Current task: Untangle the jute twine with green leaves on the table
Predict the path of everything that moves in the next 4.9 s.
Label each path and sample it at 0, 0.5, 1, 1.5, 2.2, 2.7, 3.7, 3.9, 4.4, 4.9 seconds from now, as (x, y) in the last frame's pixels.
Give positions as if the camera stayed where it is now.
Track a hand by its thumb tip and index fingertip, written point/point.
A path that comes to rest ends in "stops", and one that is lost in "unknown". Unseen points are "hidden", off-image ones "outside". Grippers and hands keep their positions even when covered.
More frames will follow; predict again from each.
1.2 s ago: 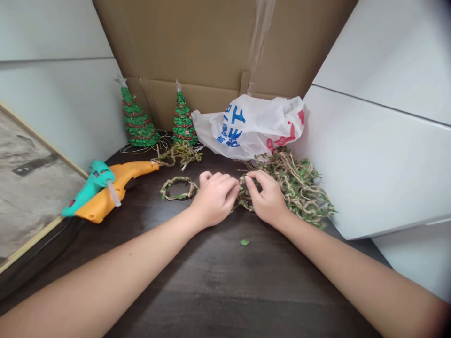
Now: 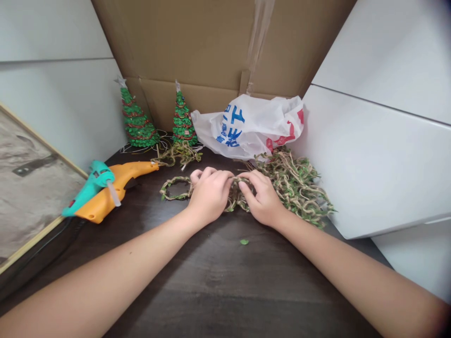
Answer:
left hand: (232, 179)/(234, 180) (231, 178)/(230, 186) (241, 188)/(243, 190) (240, 186)/(242, 187) (231, 181)/(230, 187) (229, 177)/(233, 181) (233, 179)/(235, 173) (237, 184)/(240, 181) (236, 183)/(235, 186) (239, 189)/(236, 197)
right hand: (241, 184)/(237, 181) (243, 181)/(240, 184) (244, 182)/(241, 186) (238, 185)/(240, 193) (247, 183)/(253, 195) (239, 184)/(241, 188) (244, 182)/(242, 181) stops

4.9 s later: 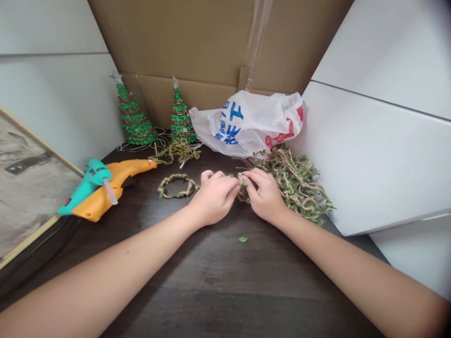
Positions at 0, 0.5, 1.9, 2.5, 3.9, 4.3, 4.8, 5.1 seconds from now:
left hand: (238, 187)/(234, 194) (237, 184)/(231, 191) (232, 182)/(238, 178) (220, 178)/(229, 172) (234, 185)/(229, 192) (226, 175)/(224, 182) (220, 172)/(222, 178) (217, 172)/(221, 175)
right hand: (243, 178)/(238, 180) (241, 183)/(232, 183) (240, 184)/(234, 184) (243, 178)/(240, 177) (239, 184)/(234, 189) (244, 175)/(241, 175) stops

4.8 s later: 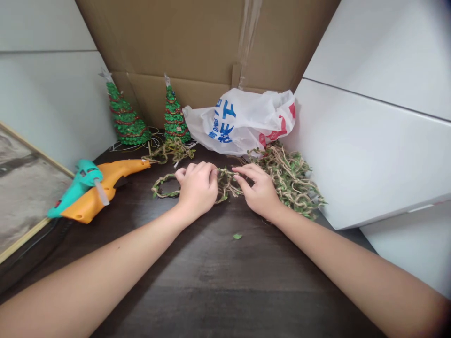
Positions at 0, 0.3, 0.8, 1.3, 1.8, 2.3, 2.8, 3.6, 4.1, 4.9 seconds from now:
jute twine with green leaves: (278, 177) (278, 177) (277, 178) (278, 175) (277, 177) (279, 176) (278, 177) (273, 162) (238, 178) (254, 176)
left hand: (215, 171)/(217, 176) (211, 170)/(215, 174) (225, 176)/(223, 183) (230, 181)/(230, 185) (229, 179)/(227, 183) (219, 175)/(221, 175) (225, 188)/(226, 186) (234, 195)/(233, 189) (236, 200)/(229, 201) (235, 199)/(229, 202)
right hand: (237, 176)/(231, 172) (238, 175)/(234, 170) (237, 175)/(233, 177) (235, 178)/(231, 183) (234, 181)/(231, 187) (239, 174)/(238, 177) (238, 182)/(236, 181) (200, 167)/(190, 165) (182, 140)/(182, 146) (174, 152)/(188, 162)

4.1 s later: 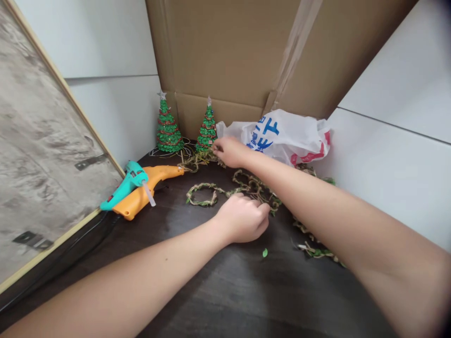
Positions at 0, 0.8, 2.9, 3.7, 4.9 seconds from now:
jute twine with green leaves: (269, 195) (288, 196) (310, 201) (305, 205) (317, 223)
left hand: (266, 217)/(258, 217) (265, 216)/(258, 218) (269, 217)/(259, 220) (267, 204)/(255, 206) (264, 199)/(267, 185)
right hand: (217, 152)/(216, 157) (213, 163)/(222, 173) unknown

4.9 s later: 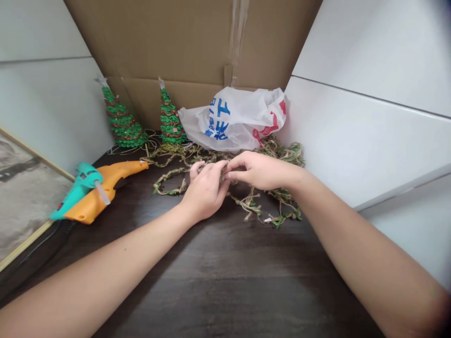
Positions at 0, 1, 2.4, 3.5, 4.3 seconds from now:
jute twine with green leaves: (271, 191) (265, 168) (272, 160) (266, 169) (263, 168)
left hand: (227, 178)/(228, 164) (203, 171)/(210, 153) (218, 170)/(217, 157) (213, 167)/(217, 167) (213, 167)/(216, 172)
right hand: (226, 177)/(227, 185) (288, 90)/(282, 101) (226, 170)/(224, 177) (225, 165)/(223, 171) (258, 228)/(271, 239)

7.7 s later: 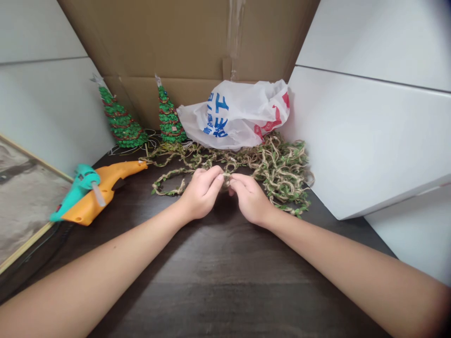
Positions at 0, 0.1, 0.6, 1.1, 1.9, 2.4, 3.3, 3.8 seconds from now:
left hand: (224, 175)/(219, 189) (224, 174)/(218, 189) (227, 180)/(220, 192) (220, 172)/(217, 180) (225, 174)/(224, 177) (226, 182)/(229, 186) (226, 179)/(231, 176) (223, 174)/(225, 181)
right hand: (230, 179)/(233, 194) (229, 177)/(232, 193) (232, 181)/(238, 193) (237, 176)/(240, 181) (241, 173)/(246, 185) (235, 174)/(241, 192) (228, 174)/(225, 184) (225, 178)/(228, 192)

